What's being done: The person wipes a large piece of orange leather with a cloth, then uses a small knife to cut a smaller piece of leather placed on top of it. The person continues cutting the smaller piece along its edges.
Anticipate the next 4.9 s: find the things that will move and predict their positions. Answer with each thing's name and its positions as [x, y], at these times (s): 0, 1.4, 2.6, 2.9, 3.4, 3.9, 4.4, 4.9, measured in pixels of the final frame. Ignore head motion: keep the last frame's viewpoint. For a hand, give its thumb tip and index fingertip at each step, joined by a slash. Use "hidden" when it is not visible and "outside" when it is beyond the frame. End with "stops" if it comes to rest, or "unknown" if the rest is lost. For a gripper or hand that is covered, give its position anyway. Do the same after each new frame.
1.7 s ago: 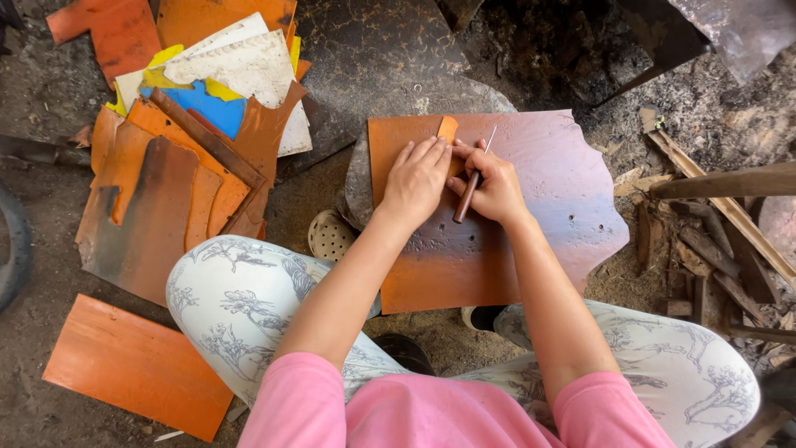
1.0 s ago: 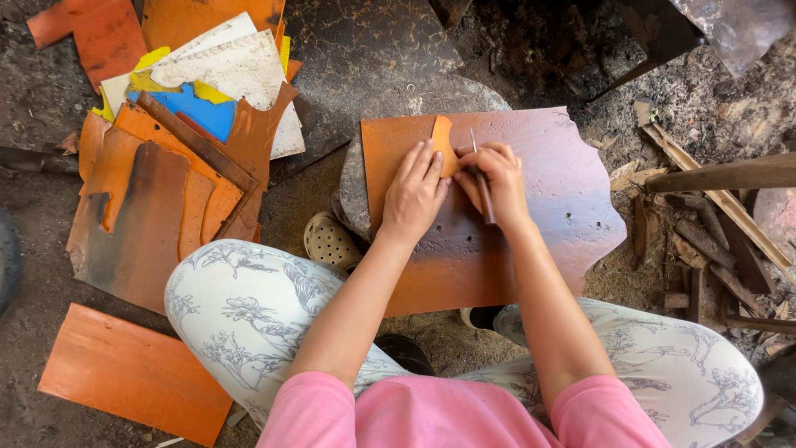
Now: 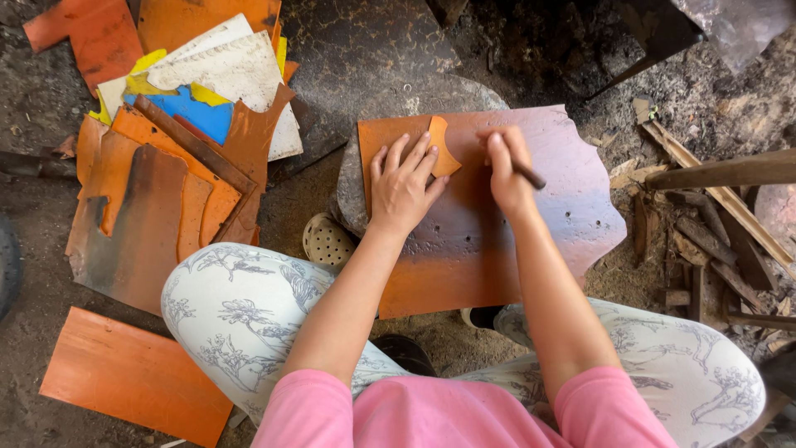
small wooden-handled knife: [517, 167] [486, 87] [489, 145] [496, 146] [507, 163] [511, 174] [498, 182] [502, 172]
right hand: [490, 137]/[481, 135] [449, 89]/[468, 103] [468, 119]/[477, 139] [466, 128]/[475, 146] [479, 147]/[486, 162] [487, 152]/[491, 169] [468, 163]/[475, 179] [471, 157]/[480, 173]

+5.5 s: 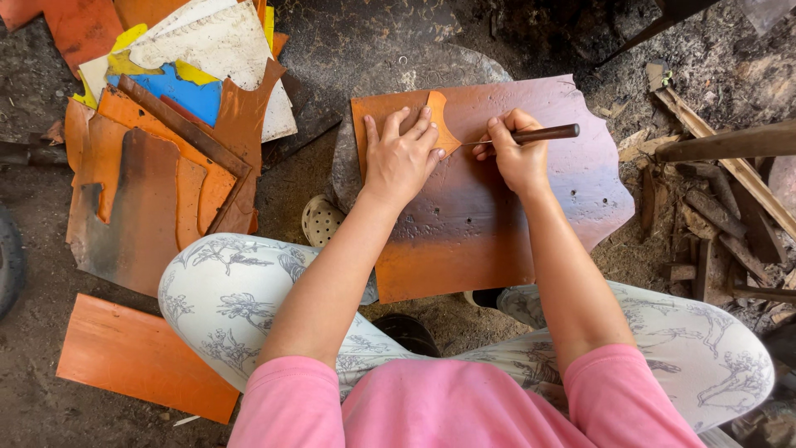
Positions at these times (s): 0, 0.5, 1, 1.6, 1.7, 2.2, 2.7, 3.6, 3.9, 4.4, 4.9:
small wooden-handled knife: [525, 136] [512, 139] [486, 158] [477, 130] [478, 126] [477, 113] [480, 132] [485, 142] [486, 149] [503, 168] [517, 154]
left hand: [440, 154]/[433, 129] [439, 153]/[432, 121] [443, 151]/[439, 114] [453, 154]/[431, 78] [455, 155]/[431, 77] [462, 154]/[432, 74] [455, 153]/[449, 88] [439, 146]/[447, 110] [445, 130]/[448, 112] [445, 128]/[448, 113] [448, 142]/[447, 103]
right hand: [490, 119]/[494, 135] [483, 120]/[491, 136] [469, 121]/[473, 132] [442, 103]/[463, 124] [444, 98]/[465, 121] [450, 89]/[468, 110] [452, 118]/[471, 130] [455, 129]/[472, 144] [457, 131]/[474, 147] [473, 147]/[491, 166] [479, 138]/[490, 158]

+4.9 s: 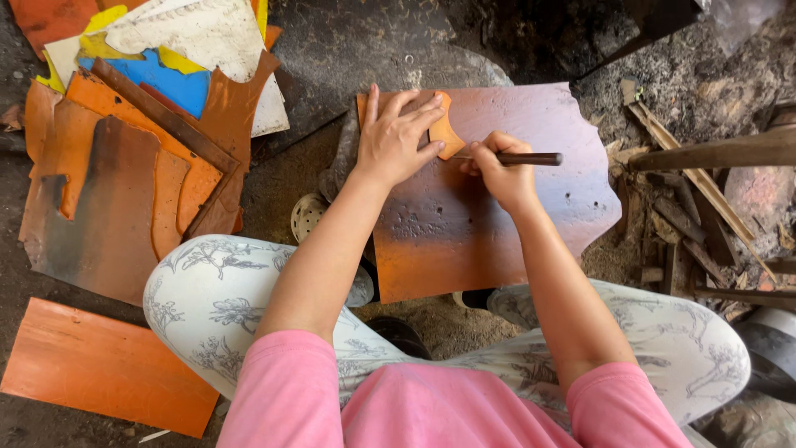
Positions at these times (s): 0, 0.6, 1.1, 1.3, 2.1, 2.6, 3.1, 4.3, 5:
small wooden-handled knife: [510, 158] [488, 120] [485, 93] [525, 89] [497, 62] [476, 73] [465, 61] [495, 70] [501, 110]
left hand: [443, 144]/[443, 106] [443, 151]/[436, 83] [445, 154]/[436, 88] [449, 153]/[441, 99] [472, 148]/[463, 128] [461, 163]/[458, 153] [461, 163]/[456, 152] [446, 160]/[446, 151] [437, 150]/[437, 136]
right hand: [474, 141]/[483, 161] [450, 117]/[462, 132] [451, 91]/[470, 105] [480, 85]/[493, 101] [471, 49]/[468, 83] [440, 77]/[453, 101] [429, 71]/[454, 89] [459, 60]/[461, 81] [475, 89]/[473, 110]

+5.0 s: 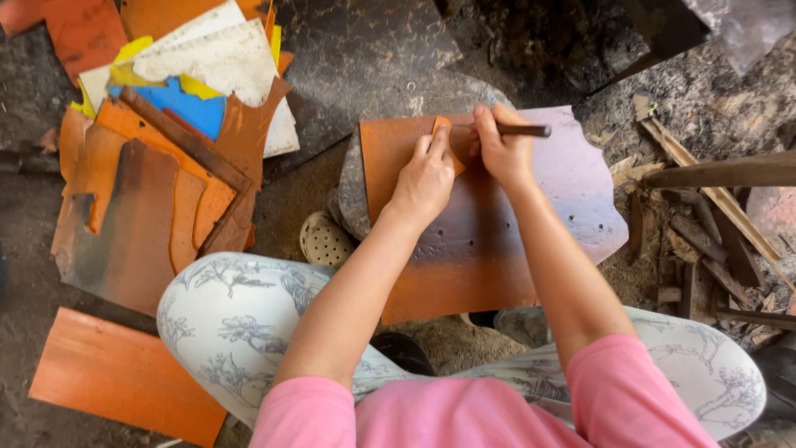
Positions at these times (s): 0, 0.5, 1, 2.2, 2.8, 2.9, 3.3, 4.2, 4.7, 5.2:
large orange-brown leather sheet: [486, 213] [486, 213] [486, 213] [458, 224] [465, 240] stops
small curved orange leather piece: [445, 142] [448, 141] [443, 143] [468, 178] [456, 159] [457, 159] [447, 150] [442, 157] stops
small wooden-handled knife: [506, 129] [505, 148] [483, 181] [498, 183] [480, 186] [485, 187] [470, 187] [593, 231] [593, 375] [533, 235]
left hand: [443, 169]/[442, 155] [440, 165]/[444, 154] [421, 134]/[422, 116] [356, 263]/[336, 249] [363, 163]/[355, 146] [374, 160]/[367, 141] [406, 169]/[406, 151] [428, 161]/[417, 131] [430, 166]/[417, 136] [429, 168]/[419, 138]
right hand: [479, 110]/[478, 129] [475, 135]/[481, 156] [458, 162]/[469, 160] [496, 170]/[497, 174] [463, 172]/[470, 171] [464, 174]/[477, 176] [449, 171]/[464, 174] [614, 221]/[630, 221] [553, 241]/[585, 227] [529, 211]/[589, 186]

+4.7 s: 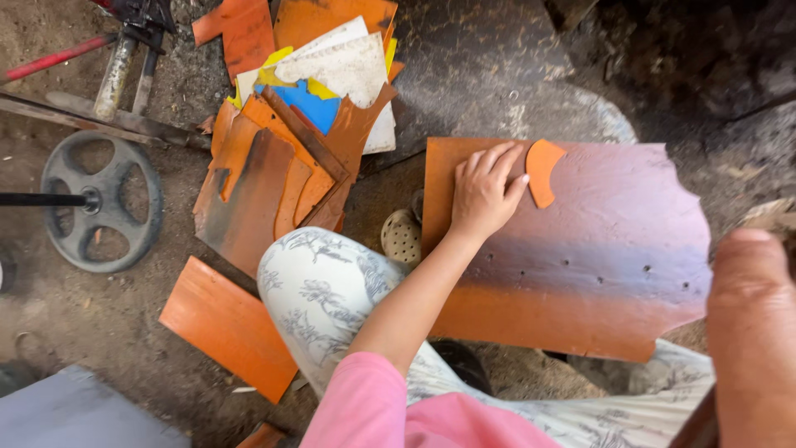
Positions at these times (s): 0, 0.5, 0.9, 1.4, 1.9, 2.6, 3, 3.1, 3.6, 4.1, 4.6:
small wooden-handled knife: [696, 426] [638, 257] [659, 137] [605, 171] [584, 173] [626, 139] [618, 136] [620, 132] [605, 121] [621, 142] [610, 174]
left hand: [526, 179]/[517, 148] [525, 181]/[519, 149] [538, 188]/[534, 147] [530, 195]/[524, 146] [527, 184]/[529, 149] [539, 208]/[534, 159] stops
right hand: [663, 265]/[709, 254] [638, 229]/[721, 211] [637, 107]/[625, 128] [582, 144]/[584, 144] [554, 169]/[571, 161] [619, 117]/[601, 133] [588, 112]/[594, 134] [588, 111]/[594, 132] [570, 107]/[584, 127] [590, 125]/[603, 143] [595, 144]/[601, 166]

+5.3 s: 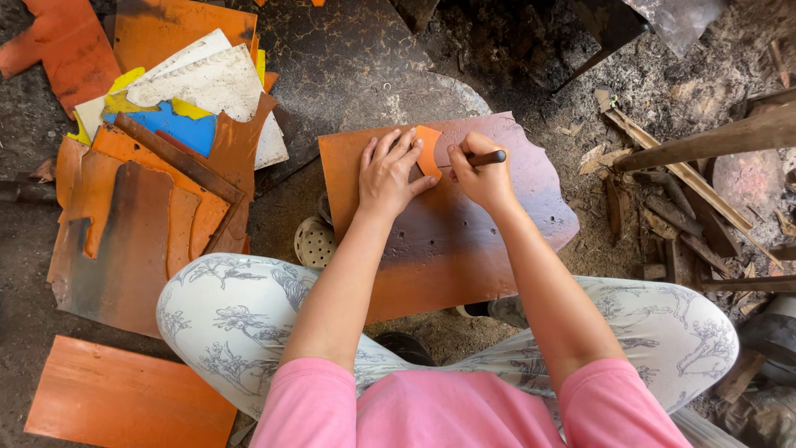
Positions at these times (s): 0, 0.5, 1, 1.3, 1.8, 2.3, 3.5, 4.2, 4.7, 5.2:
small wooden-handled knife: [476, 161] [482, 183] [485, 188] [485, 185] [483, 179] [481, 186] [454, 147] [462, 169] [464, 180] [470, 180]
left hand: [433, 182]/[418, 143] [433, 182]/[418, 142] [428, 174]/[416, 142] [426, 175]/[415, 145] [426, 179]/[413, 148] [424, 182]/[412, 152] [436, 178]/[405, 115] [434, 175]/[424, 140] [432, 182]/[422, 140] [431, 165]/[421, 139]
right hand: [451, 147]/[463, 161] [460, 161]/[470, 177] [466, 166]/[472, 179] [465, 168]/[469, 182] [457, 165]/[464, 179] [445, 176]/[455, 190] [425, 133]/[441, 146] [435, 155]/[451, 168] [439, 167]/[454, 179] [442, 167]/[456, 181]

